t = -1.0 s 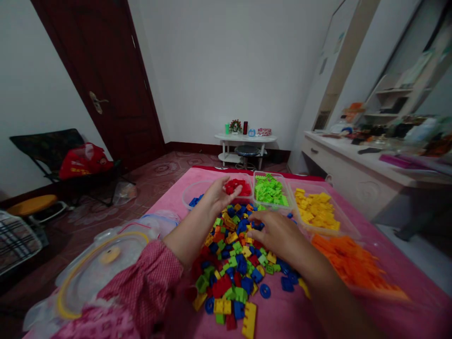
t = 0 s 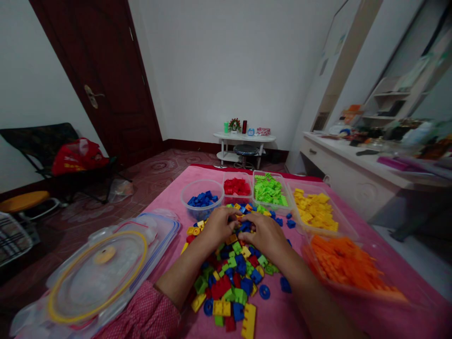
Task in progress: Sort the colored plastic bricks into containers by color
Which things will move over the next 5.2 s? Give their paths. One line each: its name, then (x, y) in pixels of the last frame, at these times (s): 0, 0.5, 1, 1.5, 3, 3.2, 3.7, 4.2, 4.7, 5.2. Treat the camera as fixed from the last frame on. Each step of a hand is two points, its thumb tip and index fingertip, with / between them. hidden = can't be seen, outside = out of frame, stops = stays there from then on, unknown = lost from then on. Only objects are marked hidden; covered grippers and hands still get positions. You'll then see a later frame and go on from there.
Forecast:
bunch of blue bricks: (244, 226) (241, 218) (237, 218) (208, 189) hidden hidden hidden hidden hidden hidden
small blue brick: hidden hidden hidden hidden (246, 216) (232, 209) (200, 193) hidden hidden hidden
bunch of green bricks: hidden hidden hidden hidden hidden hidden hidden (240, 230) (238, 232) (249, 213)
left hand: (237, 224)/(245, 218) (243, 207)/(245, 208) (246, 216)/(248, 219) (220, 189)/(217, 185) (245, 218)/(248, 213) (245, 209)/(250, 212) (210, 191)/(211, 185) (224, 215)/(228, 212) (221, 222)/(222, 224) (246, 211)/(243, 215)
right hand: (244, 234)/(241, 220) (250, 215)/(247, 205) (253, 221)/(252, 220) (256, 208)/(252, 206) (252, 220)/(249, 213) (247, 219)/(240, 210) (254, 218)/(249, 212) (245, 235)/(241, 226) (243, 236)/(238, 225) (244, 216)/(243, 206)

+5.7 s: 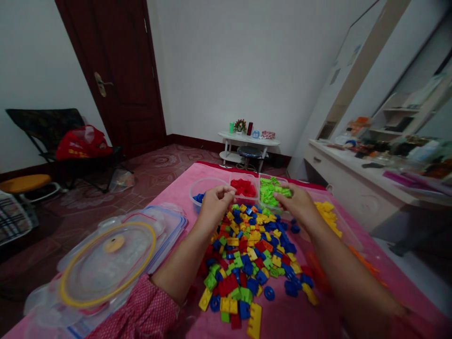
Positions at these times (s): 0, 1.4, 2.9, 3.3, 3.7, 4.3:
left hand: (236, 193)/(236, 194) (242, 209)/(246, 210) (253, 217)/(251, 212) (256, 217)/(254, 213) (251, 210)/(249, 200) (247, 213)/(249, 206)

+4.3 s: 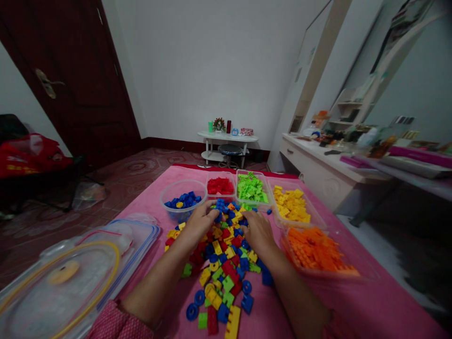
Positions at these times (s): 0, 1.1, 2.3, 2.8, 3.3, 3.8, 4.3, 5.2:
small yellow brick: (179, 204) (179, 204) hidden hidden hidden hidden hidden (205, 190)
left hand: (220, 211)/(223, 204) (224, 212)/(226, 205) (187, 200)/(185, 203) (187, 193)/(189, 205) (182, 186)/(182, 184) (188, 207)/(191, 205) (188, 213)/(186, 211) (204, 191)/(203, 189)
right hand: (245, 227)/(242, 218) (245, 222)/(238, 220) (231, 218)/(225, 220) (227, 221)/(220, 222) (224, 224)/(217, 225) (225, 223)/(218, 224) (227, 221)/(220, 222) (228, 218)/(222, 210)

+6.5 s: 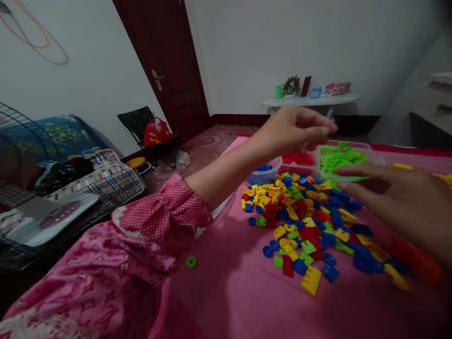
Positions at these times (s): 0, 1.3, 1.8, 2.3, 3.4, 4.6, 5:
left hand: (328, 129)/(337, 130) (299, 170)/(299, 171) (331, 232)/(329, 202) (326, 229)/(327, 211) (314, 216)/(320, 215) (314, 216)/(323, 215) (313, 215)/(320, 205)

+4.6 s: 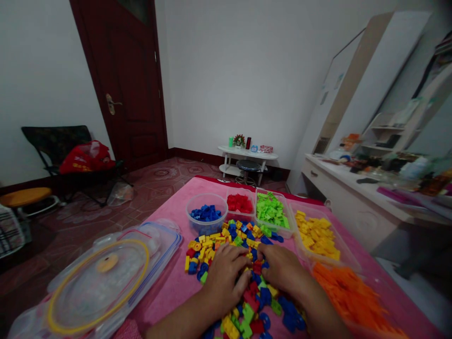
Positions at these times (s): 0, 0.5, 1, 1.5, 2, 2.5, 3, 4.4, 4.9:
small blue brick: hidden (267, 259) (231, 262) hidden hidden hidden hidden hidden hidden
left hand: (250, 272)/(256, 268) (249, 271)/(254, 258) (233, 237)/(243, 241) (218, 188)/(217, 183) (237, 242)/(249, 236) (238, 250)/(248, 248) stops
right hand: (269, 269)/(261, 259) (269, 262)/(262, 254) (241, 249)/(237, 237) (257, 237)/(251, 233) (252, 253)/(245, 245) (280, 202)/(282, 192) (294, 324)/(282, 295) (271, 261)/(266, 249) (271, 271)/(264, 258)

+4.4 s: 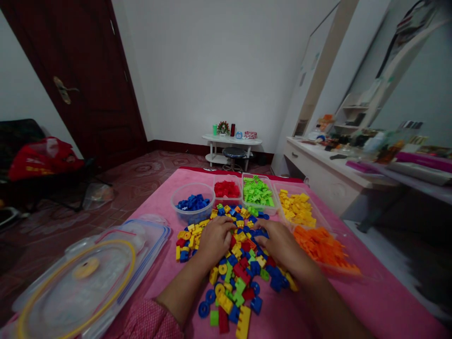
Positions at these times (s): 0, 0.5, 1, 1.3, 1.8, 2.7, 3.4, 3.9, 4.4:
bunch of blue bricks: (259, 233) (260, 233) (261, 233) (249, 244) (238, 229) hidden hidden hidden hidden
left hand: (228, 232)/(238, 230) (228, 231)/(238, 229) (237, 219)/(241, 223) (239, 212)/(259, 227) (241, 217)/(244, 221) (216, 207)/(219, 205) (235, 228)/(238, 226) (237, 224)/(239, 220) (234, 228)/(238, 223)
right hand: (259, 237)/(254, 227) (259, 246)/(252, 236) (259, 233)/(250, 226) (245, 241)/(237, 235) (248, 227)/(243, 218) (255, 237)/(248, 234) (256, 221)/(247, 215) (261, 216)/(253, 211) (316, 218)/(317, 224)

